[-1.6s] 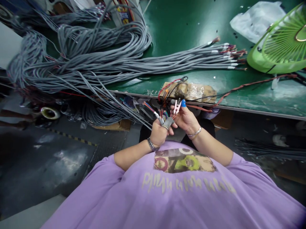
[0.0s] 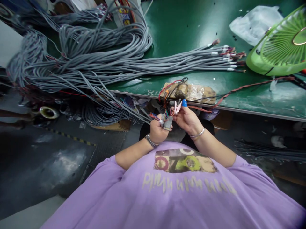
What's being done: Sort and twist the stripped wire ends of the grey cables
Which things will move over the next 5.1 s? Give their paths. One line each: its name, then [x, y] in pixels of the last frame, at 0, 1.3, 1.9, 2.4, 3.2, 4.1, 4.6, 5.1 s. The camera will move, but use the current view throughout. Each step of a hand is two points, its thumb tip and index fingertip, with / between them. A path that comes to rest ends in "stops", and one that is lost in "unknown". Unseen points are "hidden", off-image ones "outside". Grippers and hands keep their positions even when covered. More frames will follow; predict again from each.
grey cables with stripped wire ends: [161, 121] [155, 121] [163, 122] [166, 127] [164, 129] [155, 122] [162, 125] [160, 124]
left hand: [173, 121]/[169, 122] [165, 118]/[165, 122] [174, 123]/[172, 128] [177, 133]/[175, 132] [179, 134]/[174, 136] [168, 120]/[166, 125] [175, 129]/[170, 130] [174, 127]/[169, 133]
right hand: [183, 96]/[175, 105] [183, 106]/[176, 114] [175, 126]/[175, 125] [175, 127]/[176, 126] [170, 129]/[173, 127] [169, 122]/[174, 123] stops

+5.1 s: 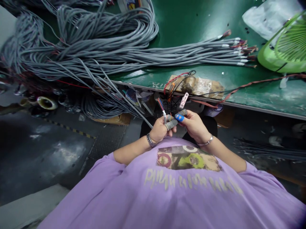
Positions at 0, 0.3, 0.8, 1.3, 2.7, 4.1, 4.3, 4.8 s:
grey cables with stripped wire ends: [165, 117] [163, 117] [163, 117] [164, 117] [162, 117] [171, 110] [169, 111] [166, 112]
left hand: [180, 121]/[173, 127] [178, 120]/[172, 126] [177, 118]/[172, 123] [177, 118]/[172, 122] [176, 118]/[169, 124] [186, 116]/[180, 118] [184, 118]/[177, 120] [182, 115]/[175, 119]
right hand: [176, 117]/[179, 117] [175, 117]/[178, 117] [176, 116]/[179, 117] [176, 117]/[179, 117] [181, 114]/[180, 114] [195, 90]/[180, 101] [197, 90]/[180, 103] [189, 95]/[181, 101]

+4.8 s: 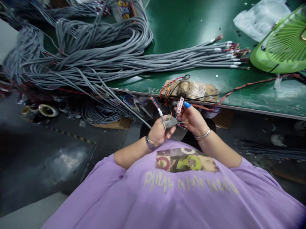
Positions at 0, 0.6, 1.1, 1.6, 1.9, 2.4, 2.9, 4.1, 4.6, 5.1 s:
grey cables with stripped wire ends: [162, 117] [164, 117] [164, 117] [165, 121] [168, 123] [165, 122] [165, 117] stops
left hand: [178, 120]/[171, 124] [178, 118]/[172, 122] [178, 119]/[172, 123] [179, 125]/[173, 131] [182, 128]/[177, 131] [179, 125]/[172, 130] [180, 118]/[174, 123] [179, 121]/[173, 127] [178, 117]/[172, 124] [178, 119]/[172, 125]
right hand: [184, 100]/[177, 106] [185, 93]/[177, 103] [186, 94]/[177, 103] [181, 120]/[180, 120] [176, 124]/[178, 123] [177, 123]/[176, 121] [182, 101]/[179, 110] [188, 94]/[177, 105] [186, 93]/[174, 105] [187, 93]/[176, 103]

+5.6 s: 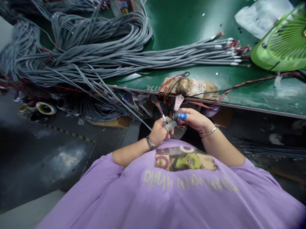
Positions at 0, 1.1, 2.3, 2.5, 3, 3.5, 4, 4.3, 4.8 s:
left hand: [178, 123]/[171, 127] [174, 119]/[170, 126] [179, 117]/[174, 122] [179, 119]/[175, 124] [177, 115]/[173, 121] [176, 115]/[172, 121] [175, 118]/[172, 124] [174, 115]/[171, 122] [174, 113]/[171, 119]
right hand: [178, 116]/[177, 118] [170, 116]/[173, 117] [187, 92]/[174, 103] [189, 91]/[176, 104] [185, 94]/[176, 105] [182, 91]/[177, 100] [188, 91]/[176, 102] [182, 94]/[177, 102] [182, 93]/[176, 103]

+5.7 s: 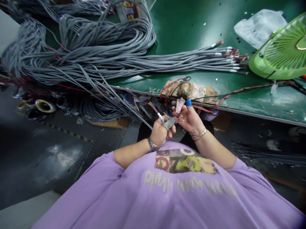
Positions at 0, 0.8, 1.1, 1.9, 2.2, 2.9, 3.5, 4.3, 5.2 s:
grey cables with stripped wire ends: [162, 120] [168, 123] [161, 121] [161, 121] [162, 121] [158, 121] [159, 121] [157, 121] [161, 122]
left hand: [175, 118]/[171, 124] [180, 127]/[174, 131] [172, 118]/[170, 125] [174, 121]/[172, 126] [175, 121]/[171, 126] [171, 119]/[168, 123] [172, 119]/[170, 124] [169, 117]/[167, 122] [173, 121]/[170, 126]
right hand: [188, 96]/[178, 107] [174, 122]/[176, 123] [175, 123]/[175, 120] [177, 121]/[175, 120] [173, 120]/[174, 121] [171, 113]/[171, 117] [169, 117]/[174, 119] [173, 119]/[176, 120] [171, 119]/[175, 114]

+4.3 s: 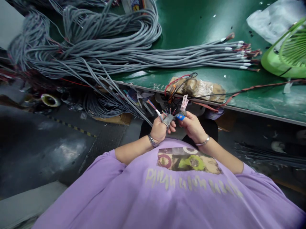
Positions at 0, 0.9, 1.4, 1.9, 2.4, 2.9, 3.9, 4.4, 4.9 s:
grey cables with stripped wire ends: [161, 118] [165, 119] [163, 119] [163, 118] [164, 115] [167, 114] stops
left hand: [173, 114]/[171, 119] [177, 119]/[173, 124] [175, 117]/[172, 122] [174, 115]/[172, 121] [179, 116]/[176, 121] [183, 114]/[178, 119] [184, 115]/[180, 121] [182, 115]/[178, 120] [182, 113]/[179, 119]
right hand: [177, 116]/[180, 117] [175, 116]/[179, 112] [177, 117]/[180, 112] [178, 116]/[181, 112] [187, 100]/[182, 109] [192, 91]/[182, 102] [195, 92]/[182, 103] [185, 99]/[181, 105] [191, 94]/[182, 103]

